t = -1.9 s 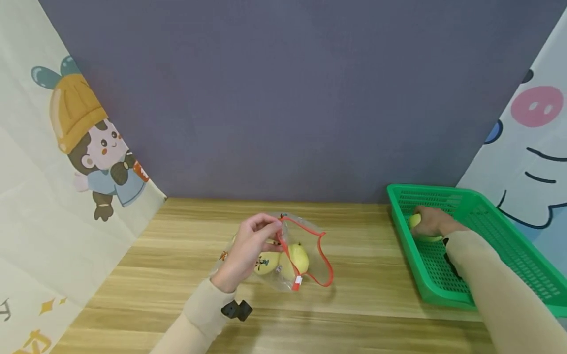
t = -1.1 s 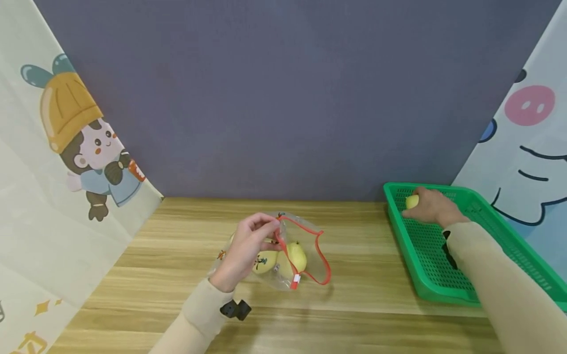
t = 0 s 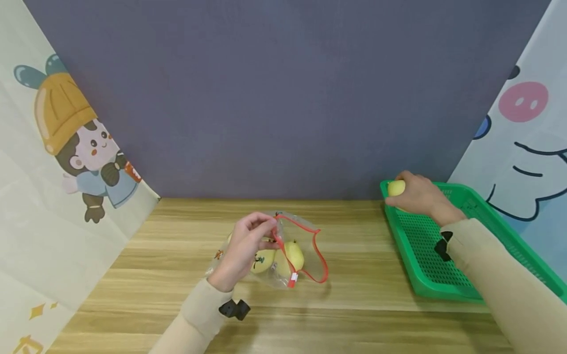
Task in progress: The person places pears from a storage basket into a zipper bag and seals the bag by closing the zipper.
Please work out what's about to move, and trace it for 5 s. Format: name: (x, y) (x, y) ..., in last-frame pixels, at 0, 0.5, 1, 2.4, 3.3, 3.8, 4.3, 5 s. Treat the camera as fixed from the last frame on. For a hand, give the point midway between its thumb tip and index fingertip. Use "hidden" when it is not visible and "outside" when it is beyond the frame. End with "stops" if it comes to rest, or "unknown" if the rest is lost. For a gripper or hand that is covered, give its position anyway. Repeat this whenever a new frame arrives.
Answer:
yellow pear: (397, 188) (390, 187) (380, 191) (351, 214) (332, 229) (321, 238) (310, 242) (303, 244)
right hand: (396, 191) (389, 189) (378, 194) (345, 215) (323, 233) (312, 241) (300, 245) (295, 245)

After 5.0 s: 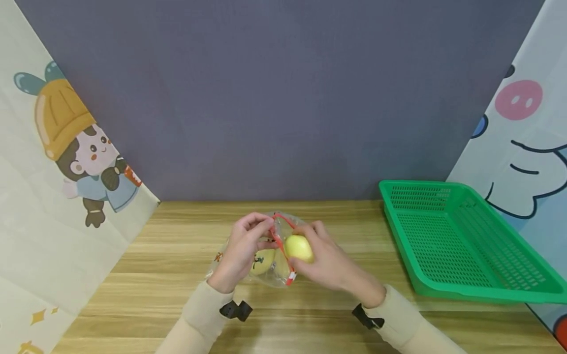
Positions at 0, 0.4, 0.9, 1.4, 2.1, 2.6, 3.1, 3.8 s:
yellow pear: (299, 247) (296, 248) (278, 262) stops
left hand: (276, 222) (275, 222) (270, 219) (269, 218) (270, 221) (271, 223) (272, 229) (291, 278)
right hand: (293, 248) (288, 247) (299, 247) (306, 234) (306, 233) (306, 233) (308, 229) (310, 227)

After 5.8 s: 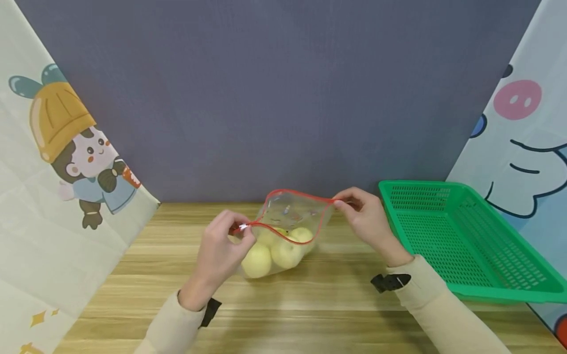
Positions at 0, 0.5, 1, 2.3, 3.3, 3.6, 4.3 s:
yellow pear: (286, 253) (293, 253) (300, 255) (308, 257) (309, 257) (305, 255) (303, 260)
clear bag with red zipper: (285, 235) (291, 234) (298, 236) (304, 239) (306, 239) (304, 236) (302, 236)
left hand: (248, 230) (244, 219) (244, 208) (259, 222) (254, 208) (256, 200) (267, 196)
right hand: (336, 202) (347, 198) (359, 196) (359, 189) (369, 191) (369, 195) (346, 195)

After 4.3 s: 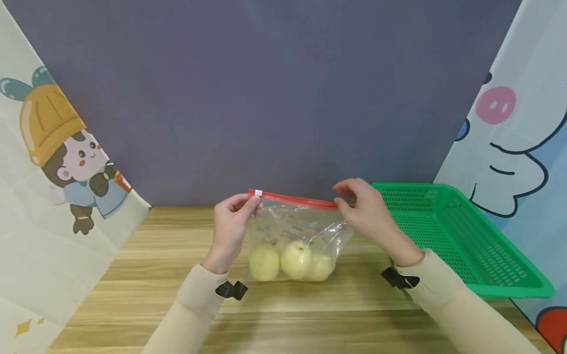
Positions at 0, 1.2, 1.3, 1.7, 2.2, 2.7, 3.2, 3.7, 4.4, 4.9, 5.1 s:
left hand: (261, 199) (273, 200) (273, 201) (274, 202) (273, 202) (271, 201) (267, 202) stops
right hand: (338, 196) (272, 195) (271, 197) (275, 200) (282, 203) (287, 203) (291, 205) (298, 208) (304, 210) (310, 211) (312, 211)

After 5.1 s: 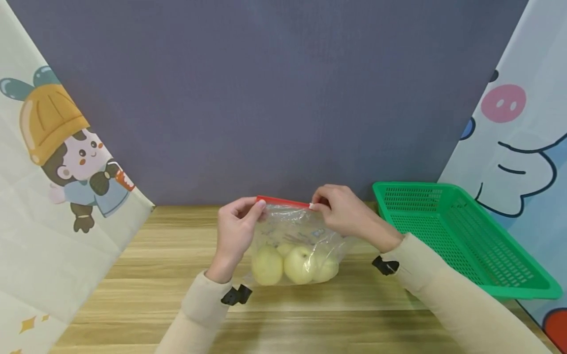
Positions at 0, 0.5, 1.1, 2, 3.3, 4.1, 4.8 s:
right hand: (315, 210) (321, 210) (328, 211) (335, 214) (354, 217) (364, 218) (365, 215)

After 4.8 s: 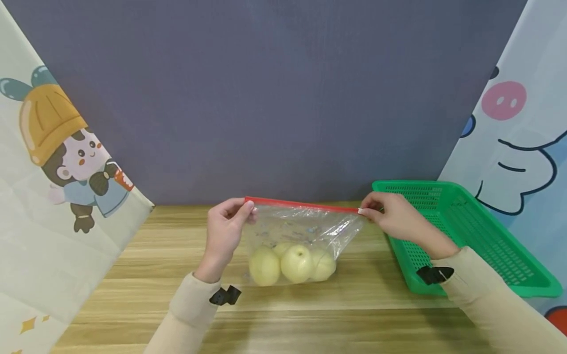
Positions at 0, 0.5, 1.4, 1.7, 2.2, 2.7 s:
yellow pear: (296, 264) (294, 264) (300, 225) (298, 227) (298, 248) (294, 259)
clear bag with red zipper: (298, 241) (295, 241) (299, 210) (299, 213) (297, 235) (297, 249)
left hand: (255, 205) (253, 203) (257, 176) (255, 182) (254, 227) (260, 275)
right hand: (364, 214) (360, 217) (353, 178) (352, 185) (346, 231) (344, 281)

